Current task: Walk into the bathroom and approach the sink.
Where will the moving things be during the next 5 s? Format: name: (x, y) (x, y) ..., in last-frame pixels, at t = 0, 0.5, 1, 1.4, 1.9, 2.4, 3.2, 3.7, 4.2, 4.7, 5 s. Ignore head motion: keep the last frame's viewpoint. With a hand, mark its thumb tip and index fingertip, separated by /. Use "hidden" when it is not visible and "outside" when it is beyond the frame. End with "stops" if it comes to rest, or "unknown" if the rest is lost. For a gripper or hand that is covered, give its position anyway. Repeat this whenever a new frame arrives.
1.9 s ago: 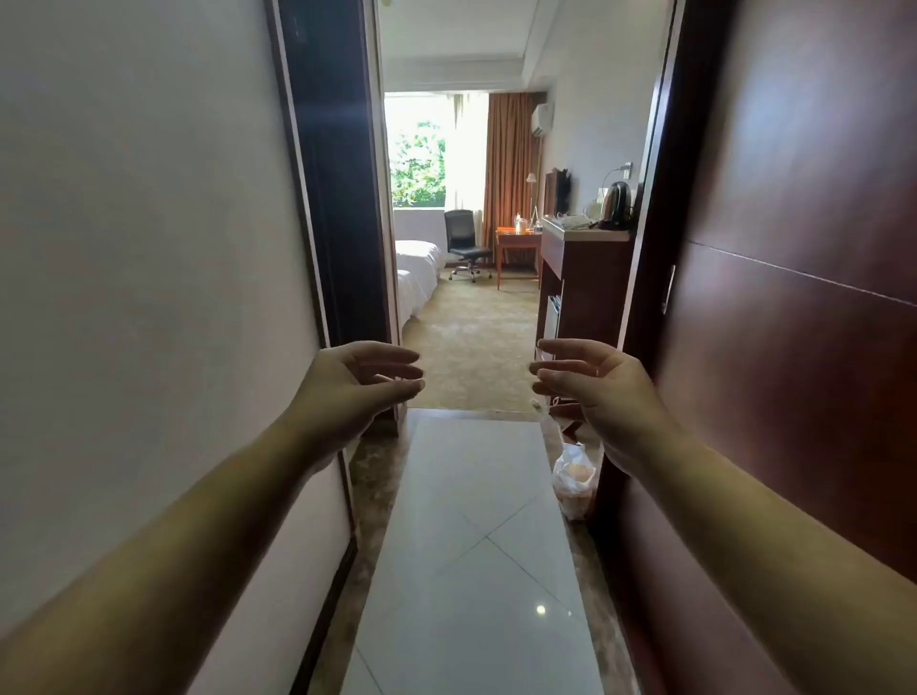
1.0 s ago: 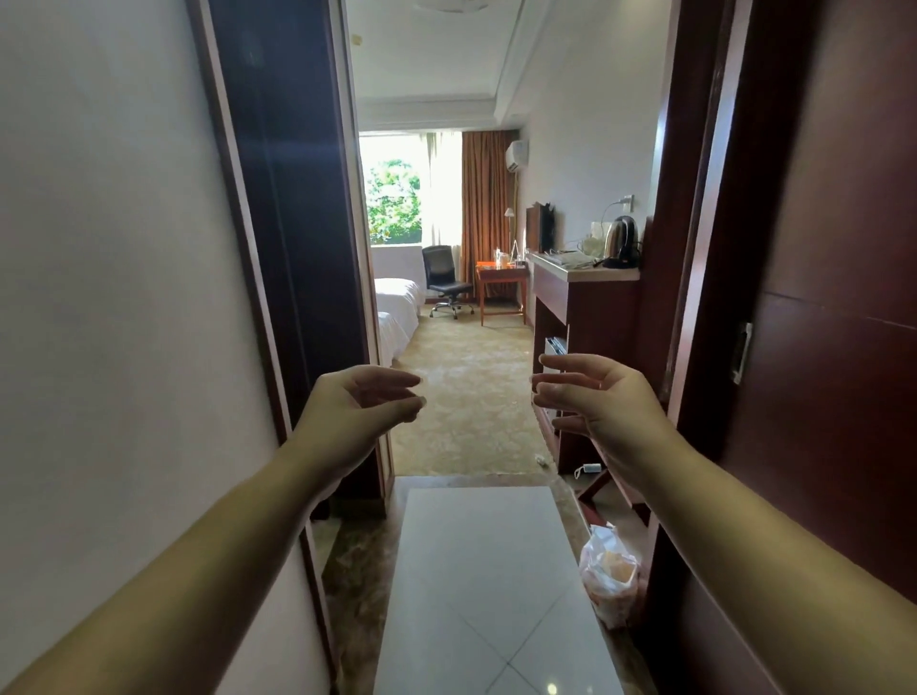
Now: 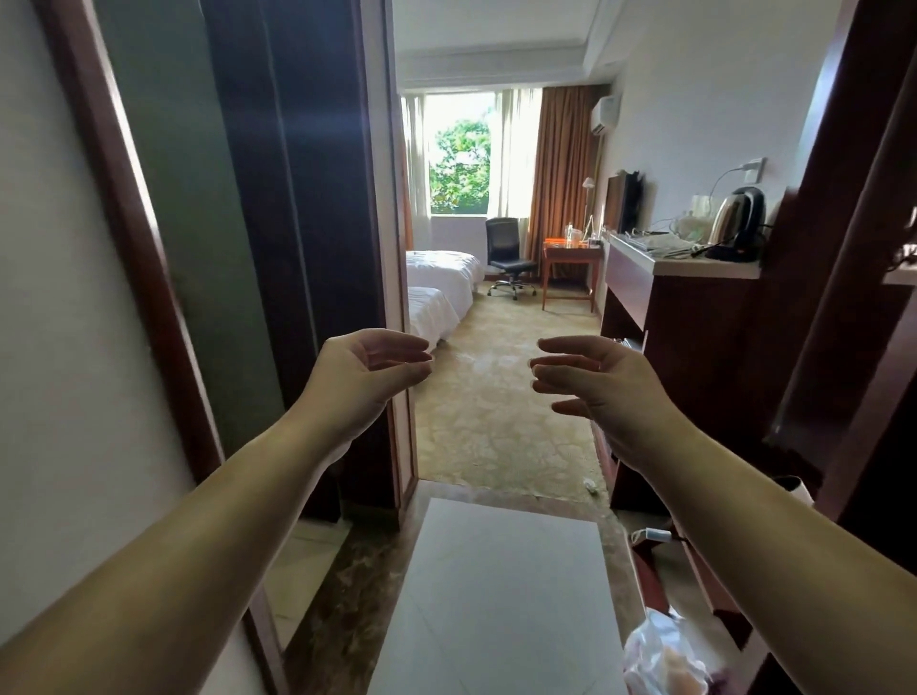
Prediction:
left hand: (431, 364)/(432, 339) (429, 321)/(429, 304) (419, 269)/(419, 258) (363, 255)/(363, 246) (240, 264)/(238, 255) (168, 257)/(170, 248) (23, 262)/(14, 252) outside outside outside outside
right hand: (535, 368)/(537, 342) (510, 330)/(512, 309) (477, 280)/(478, 267) (412, 261)/(412, 249) (282, 266)/(279, 256) (214, 254)/(210, 245) (76, 259)/(71, 249) (18, 262)/(11, 256) outside outside outside

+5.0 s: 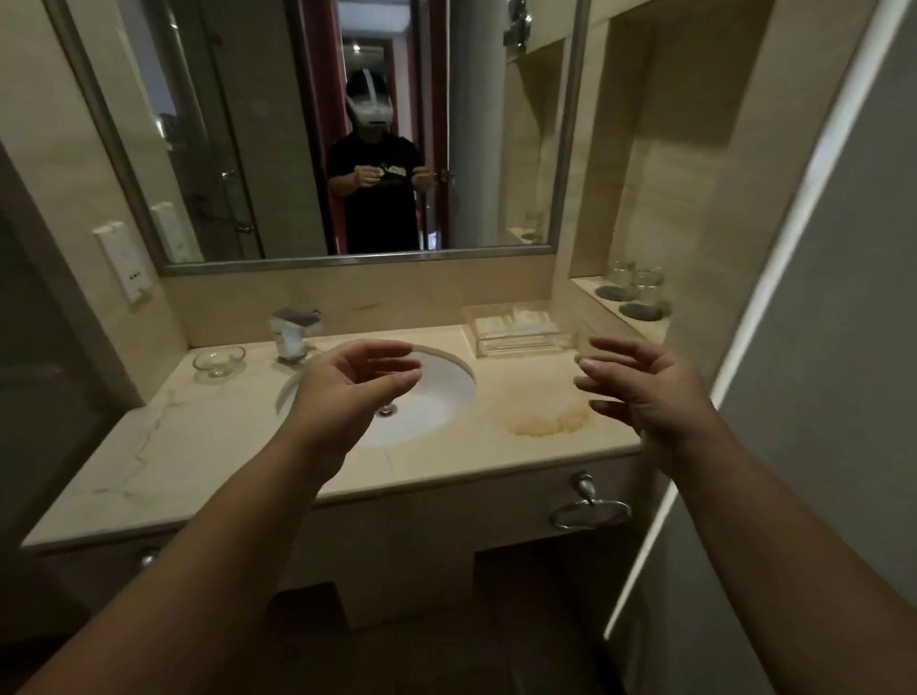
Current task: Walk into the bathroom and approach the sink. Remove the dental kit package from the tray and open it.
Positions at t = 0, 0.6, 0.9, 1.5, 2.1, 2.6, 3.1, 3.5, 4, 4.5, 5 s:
clear plastic drawer tray: (519, 337) (519, 337) (519, 337) (519, 337) (519, 337) (519, 337) (519, 338) (527, 356) (532, 368) stops
left hand: (414, 374)/(414, 344) (310, 326)/(309, 305) (304, 334)/(300, 316) (347, 311)/(346, 297) (468, 302)/(470, 290) (500, 331)/(502, 328) (500, 324)/(502, 321) (499, 333)/(501, 329) (500, 338)/(502, 334) stops
right hand: (581, 365)/(587, 341) (430, 307)/(432, 290) (406, 310)/(406, 297) (423, 299)/(422, 287) (519, 308)/(522, 297) (529, 337)/(525, 353) (529, 348)/(524, 353) (541, 365)/(533, 373) (546, 377)/(538, 385) stops

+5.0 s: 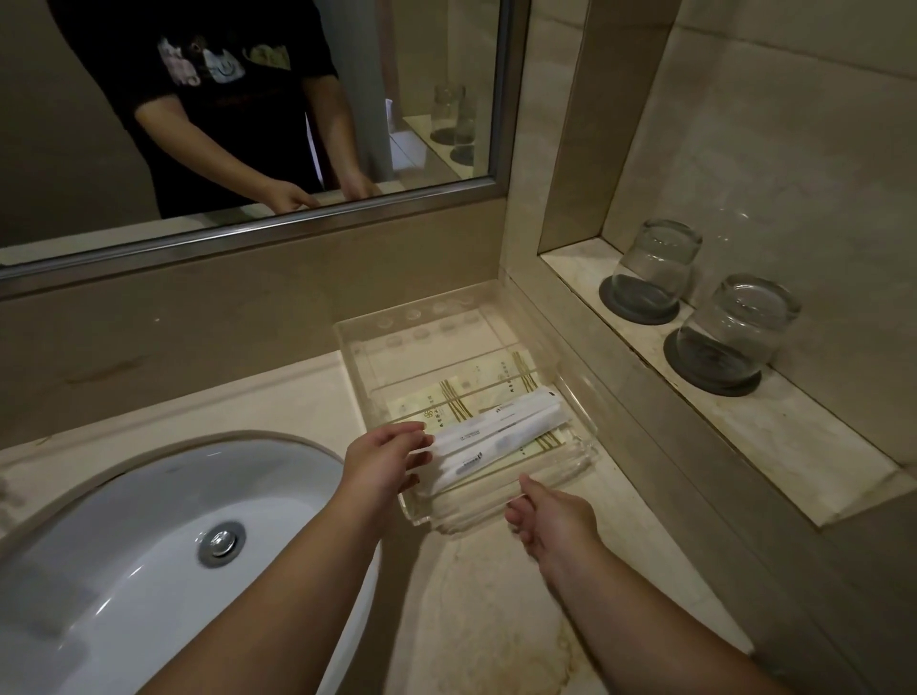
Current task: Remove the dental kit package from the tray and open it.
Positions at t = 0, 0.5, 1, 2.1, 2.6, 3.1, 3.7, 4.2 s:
white dental kit packet: (484, 426) (462, 430) (469, 428) (80, 633) outside outside (303, 599) (322, 629)
left hand: (421, 433)/(427, 424) (411, 422)/(413, 411) (404, 436)/(405, 425) (183, 391)/(185, 403) (254, 417)/(264, 446) (336, 420)/(341, 452) (405, 433)/(408, 400) (381, 429)/(393, 406)
right hand: (517, 478)/(509, 502) (478, 430)/(470, 432) (467, 435)/(458, 428) (194, 445)/(209, 424) (269, 430)/(276, 430) (355, 439)/(361, 440) (382, 376)/(389, 370) (387, 378)/(389, 387)

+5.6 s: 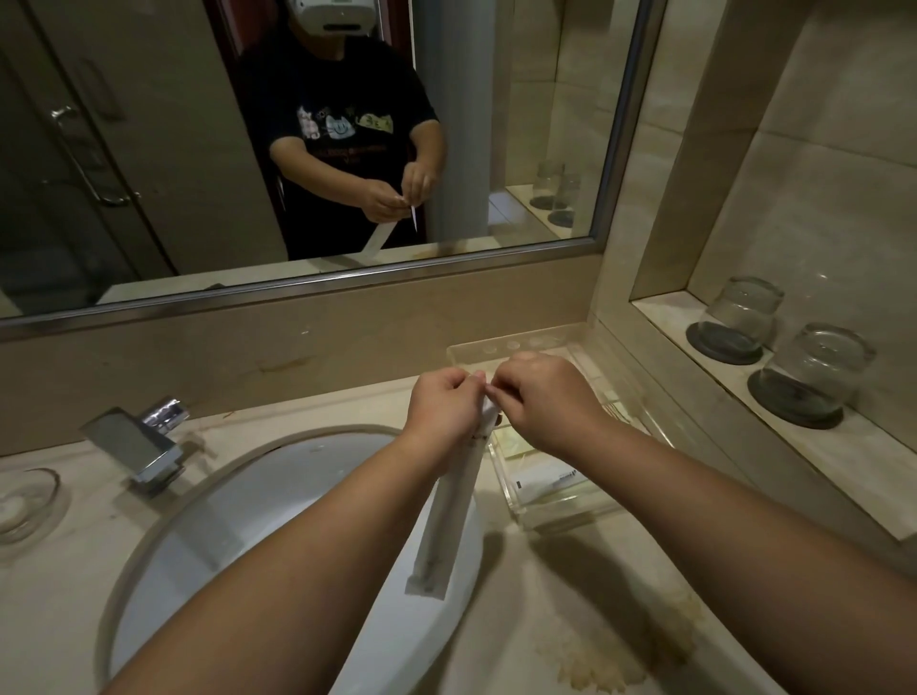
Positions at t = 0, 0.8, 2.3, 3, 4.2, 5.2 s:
white dental kit packet: (453, 492) (477, 471) (493, 483) (456, 448) (473, 438) (475, 472)
white toothbrush: hidden hidden hidden (451, 434) (491, 429) (524, 416)
left hand: (480, 369)/(484, 398) (484, 362)/(500, 391) (470, 378)/(488, 385) (423, 366)/(431, 373) (470, 352)/(491, 370) (502, 415)/(520, 428)
right hand: (484, 379)/(499, 388) (505, 372)/(504, 384) (498, 371)/(492, 390) (481, 425)/(475, 443) (476, 395)/(478, 415) (506, 389)/(511, 394)

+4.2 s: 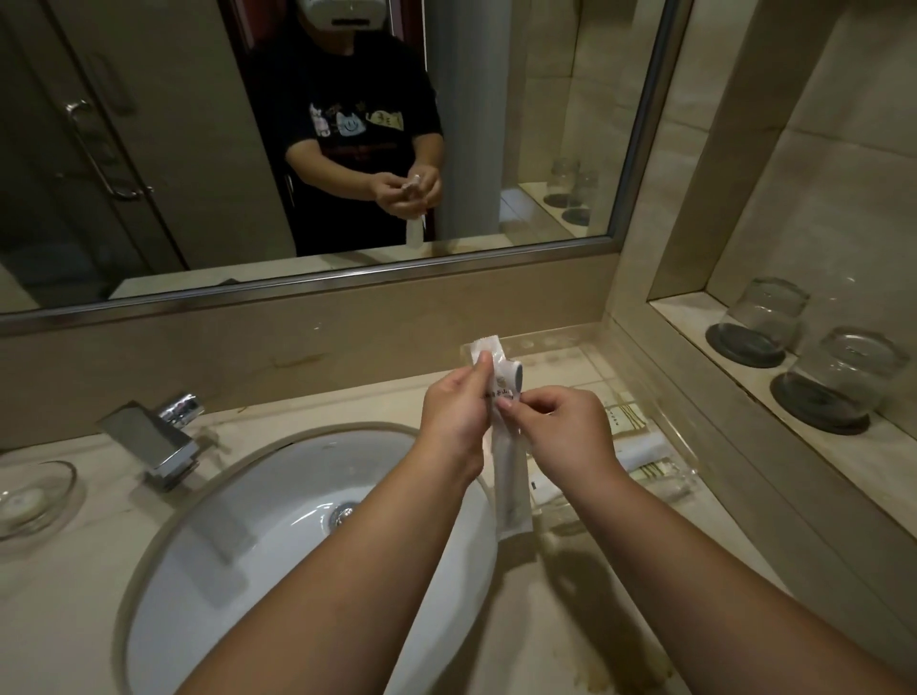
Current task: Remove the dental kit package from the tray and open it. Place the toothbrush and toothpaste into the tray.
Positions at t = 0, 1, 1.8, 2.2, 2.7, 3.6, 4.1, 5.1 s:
white dental kit packet: (507, 441) (502, 477) (584, 505) (674, 586) (679, 600) (696, 597) stops
white toothbrush: (512, 430) (544, 417) (603, 366) (651, 463) (671, 528) (551, 450) (515, 428) (500, 386)
small white toothpaste tube: hidden (539, 402) (614, 341) (665, 435) (682, 502) (536, 409) (567, 308) (540, 375)
left hand: (490, 351)/(511, 370) (522, 416)/(540, 429) (587, 532)/(577, 494) (667, 607)/(668, 540) (695, 625)/(678, 561) (565, 443)/(564, 453) (530, 414)/(525, 423) (505, 371)/(501, 379)
right hand: (496, 395)/(499, 415) (526, 389)/(531, 394) (624, 317)/(625, 332) (669, 416)/(676, 431) (683, 480)/(688, 492) (529, 394)/(527, 399) (567, 296)/(564, 298) (511, 393)/(514, 405)

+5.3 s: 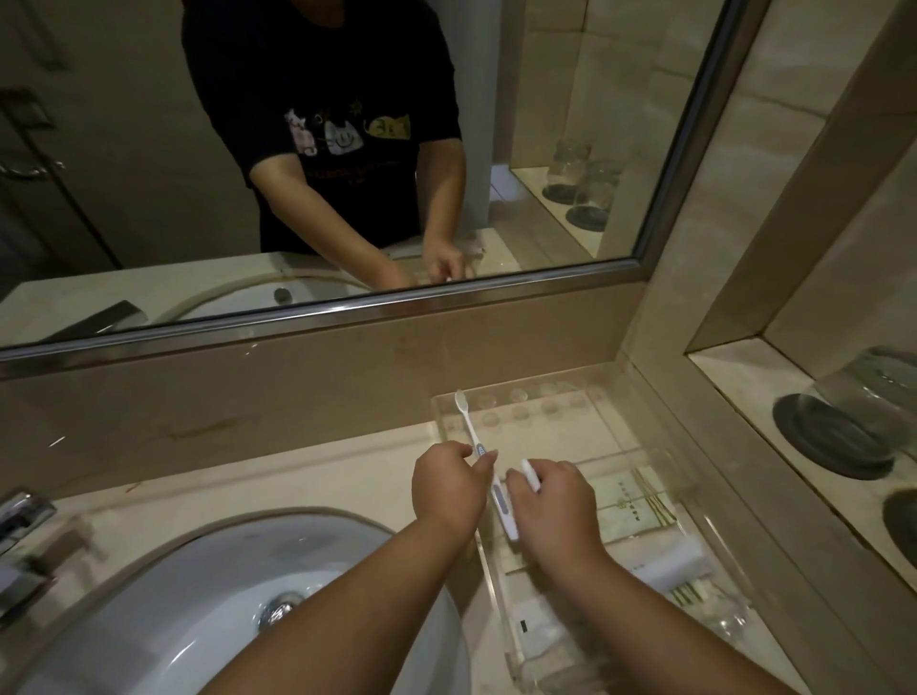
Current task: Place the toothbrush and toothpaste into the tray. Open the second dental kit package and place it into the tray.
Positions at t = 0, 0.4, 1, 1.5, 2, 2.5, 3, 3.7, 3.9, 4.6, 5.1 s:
white dental kit packet: (623, 589) (623, 589) (623, 589) (601, 609) (610, 575) outside outside (493, 506) (517, 462) outside outside
small white toothpaste tube: (530, 474) (521, 461) (514, 470) (521, 495) (521, 495) (521, 495) (521, 495) (521, 495) (521, 495) hidden hidden
left hand: (485, 442)/(473, 453) (506, 493)/(479, 448) (508, 501)/(482, 457) (494, 510)/(468, 462) (479, 573)/(479, 528) (452, 523)/(460, 552) (386, 540)/(387, 579) (415, 670)/(401, 656) (348, 538)/(362, 546) (399, 451)/(396, 486) (396, 473)/(398, 507)
right hand: (514, 469)/(523, 494) (518, 460)/(529, 457) (512, 461)/(531, 456) (611, 619)/(613, 614) (608, 582)/(608, 575) outside (411, 546)/(403, 571) (648, 423)/(620, 426) (696, 453)/(668, 454) (411, 584)/(408, 569) (411, 578)/(414, 596)

